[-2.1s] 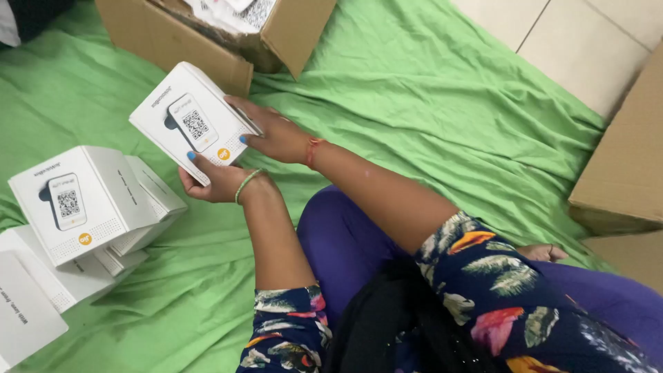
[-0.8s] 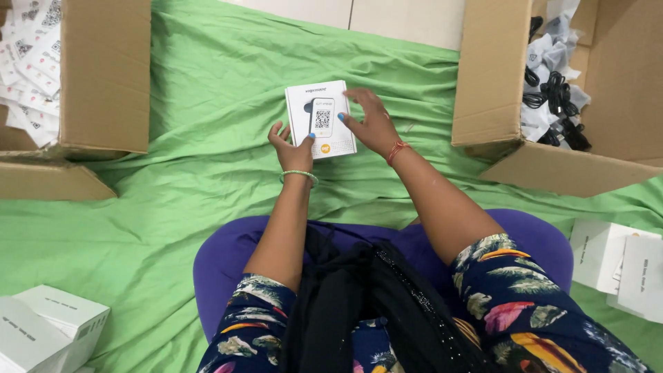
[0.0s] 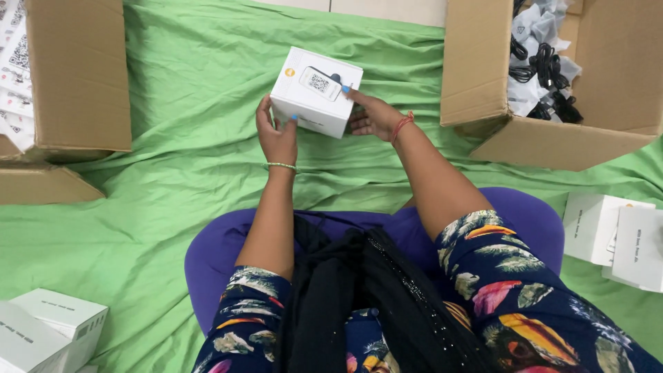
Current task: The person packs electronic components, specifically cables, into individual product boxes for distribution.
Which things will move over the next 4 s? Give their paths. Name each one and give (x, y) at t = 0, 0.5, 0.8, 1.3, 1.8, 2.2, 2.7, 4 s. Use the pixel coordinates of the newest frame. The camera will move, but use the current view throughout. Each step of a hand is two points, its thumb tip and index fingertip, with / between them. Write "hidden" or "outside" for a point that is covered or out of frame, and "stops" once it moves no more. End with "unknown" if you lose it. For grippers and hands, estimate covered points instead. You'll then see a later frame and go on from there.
white product box with QR picture: (316, 91) (307, 98) (307, 96) (307, 98) (306, 103) (307, 99) (315, 98) (320, 99)
left hand: (294, 119)/(269, 97) (331, 144)/(297, 97) (327, 145)/(295, 95) (321, 144)/(301, 91) (308, 113)/(300, 93) (308, 110)/(302, 91) (316, 109)/(307, 91) (321, 110)/(305, 88)
right hand: (347, 95)/(344, 108) (333, 101)/(344, 110) (340, 98)/(340, 119) (354, 88)/(349, 90) (335, 104)/(332, 98) (324, 119)/(315, 109) (307, 113)/(301, 99) (311, 120)/(304, 99)

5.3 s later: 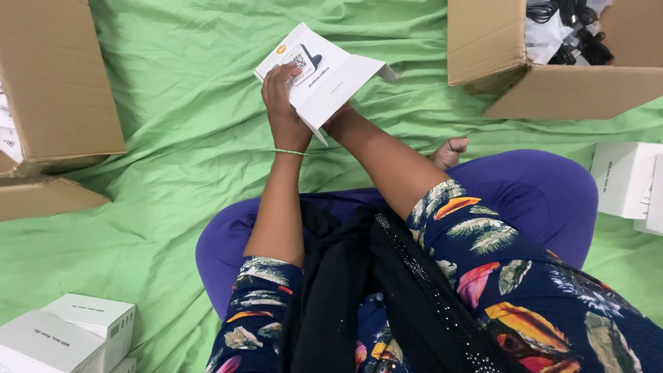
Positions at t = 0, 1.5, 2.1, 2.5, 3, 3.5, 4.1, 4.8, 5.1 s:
white product box with QR picture: (308, 79) (327, 77) (327, 77) (327, 77) (306, 93) (307, 89) (303, 87) (310, 97) (311, 99)
coiled black cable with wrapped adapter: hidden (333, 60) outside hidden hidden hidden hidden hidden hidden
left hand: (321, 92)/(297, 71) (305, 90)/(302, 64) outside (343, 46)/(321, 11) (325, 149)/(279, 94) (267, 105)/(255, 84) (271, 98)/(264, 80) (309, 118)/(302, 85) (289, 102)/(268, 91)
right hand: (295, 94)/(289, 73) (339, 78)/(334, 52) outside (334, 18)/outside (349, 128)/(322, 73) (347, 40)/(334, 60) (334, 61)/(343, 80) (356, 126)/(315, 87) (328, 92)/(327, 57)

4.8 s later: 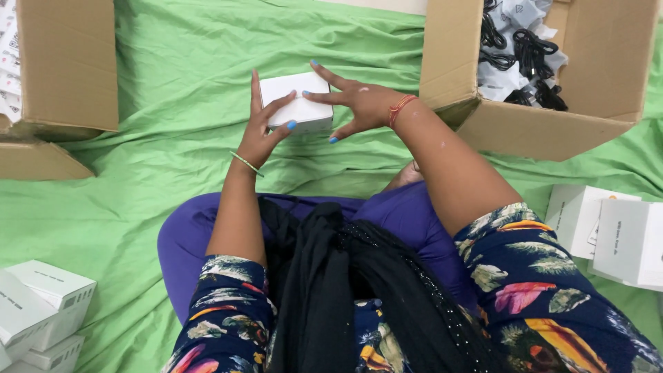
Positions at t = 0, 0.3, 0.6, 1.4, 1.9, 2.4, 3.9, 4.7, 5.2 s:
white product box with QR picture: (295, 103) (297, 106) (293, 117) outside outside hidden hidden hidden hidden
white product box with QR picture: hidden hidden hidden hidden hidden hidden (282, 114) (330, 95) (321, 103)
left hand: (293, 125)/(290, 92) (275, 107)/(256, 94) (253, 106)/(271, 103) outside (579, 140)/(609, 108) (226, 127)/(210, 100) (254, 134)/(236, 103) (300, 115)/(283, 93) (342, 133)/(326, 97)
right hand: (339, 140)/(302, 96) (315, 102)/(318, 69) (312, 87)/(310, 87) outside (648, 154)/outside (233, 147)/(192, 106) (306, 93)/(304, 82) (356, 120)/(378, 102) (354, 139)/(346, 137)

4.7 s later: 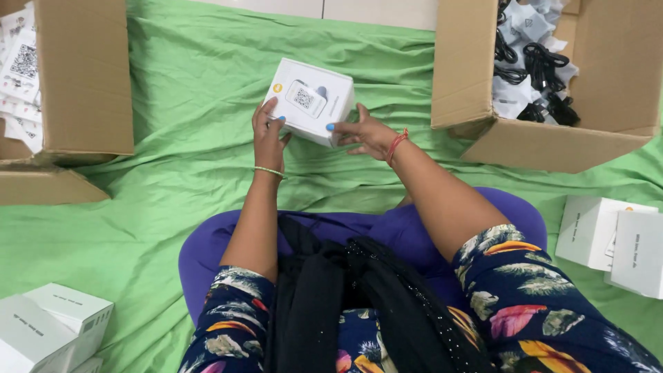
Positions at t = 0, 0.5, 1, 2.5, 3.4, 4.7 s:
white product box with QR picture: (310, 102) (304, 109) (290, 111) (292, 109) (295, 116) (309, 114)
left hand: (281, 122)/(265, 102) (323, 138)/(304, 103) (292, 150)/(306, 112) (292, 119)/(279, 94) (289, 127)/(289, 106) (303, 166)/(304, 114)
right hand: (335, 124)/(360, 105) (340, 143)/(333, 142) (337, 137)/(335, 141) (330, 142)/(309, 127) (291, 128)/(285, 114) (378, 135)/(374, 119)

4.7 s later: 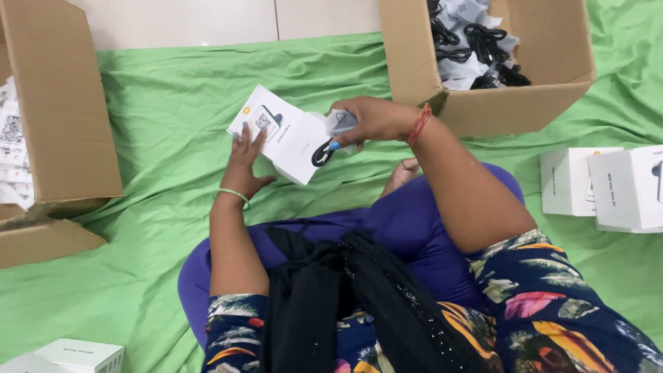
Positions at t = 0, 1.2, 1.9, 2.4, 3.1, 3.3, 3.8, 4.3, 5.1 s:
white product box with QR picture: (275, 132) (263, 100) (262, 125) (256, 122) (253, 120) (252, 113) (256, 114) (261, 123) (334, 24)
left hand: (276, 183)/(268, 132) (318, 38)/(302, 11) (282, 166)/(240, 132) (254, 144)/(216, 120) (236, 141)/(222, 115) (239, 142)/(222, 114) (228, 138)/(236, 118) (242, 134)/(226, 121) (302, 73)/(280, 53)
right hand: (336, 143)/(332, 129) outside (310, 150)/(284, 110) (285, 107)/(281, 111) (277, 101)/(285, 100) (281, 108)/(281, 96) (290, 153)/(268, 101) (281, 93)/(301, 68) (361, 26)/(365, 5)

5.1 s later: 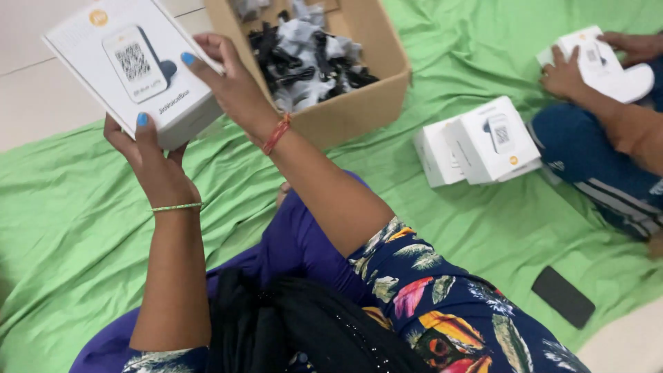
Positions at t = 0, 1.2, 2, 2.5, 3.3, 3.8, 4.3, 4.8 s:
white product box with QR picture: (137, 68) (478, 149) hidden hidden hidden hidden hidden hidden
white product box with QR picture: outside outside outside outside (150, 169) (181, 162) (164, 158) (142, 165)
left hand: (141, 121)/(117, 107) (155, 139)/(132, 123) outside outside (69, 172)/(75, 159) (170, 181)/(138, 189) (169, 174)/(158, 157) (162, 179)/(139, 165)
right hand: (190, 61)/(193, 40) (247, 137)/(230, 83) outside outside (195, 138)/(195, 152) (204, 161)/(224, 177) (205, 151)/(215, 160) (169, 139)/(162, 155)

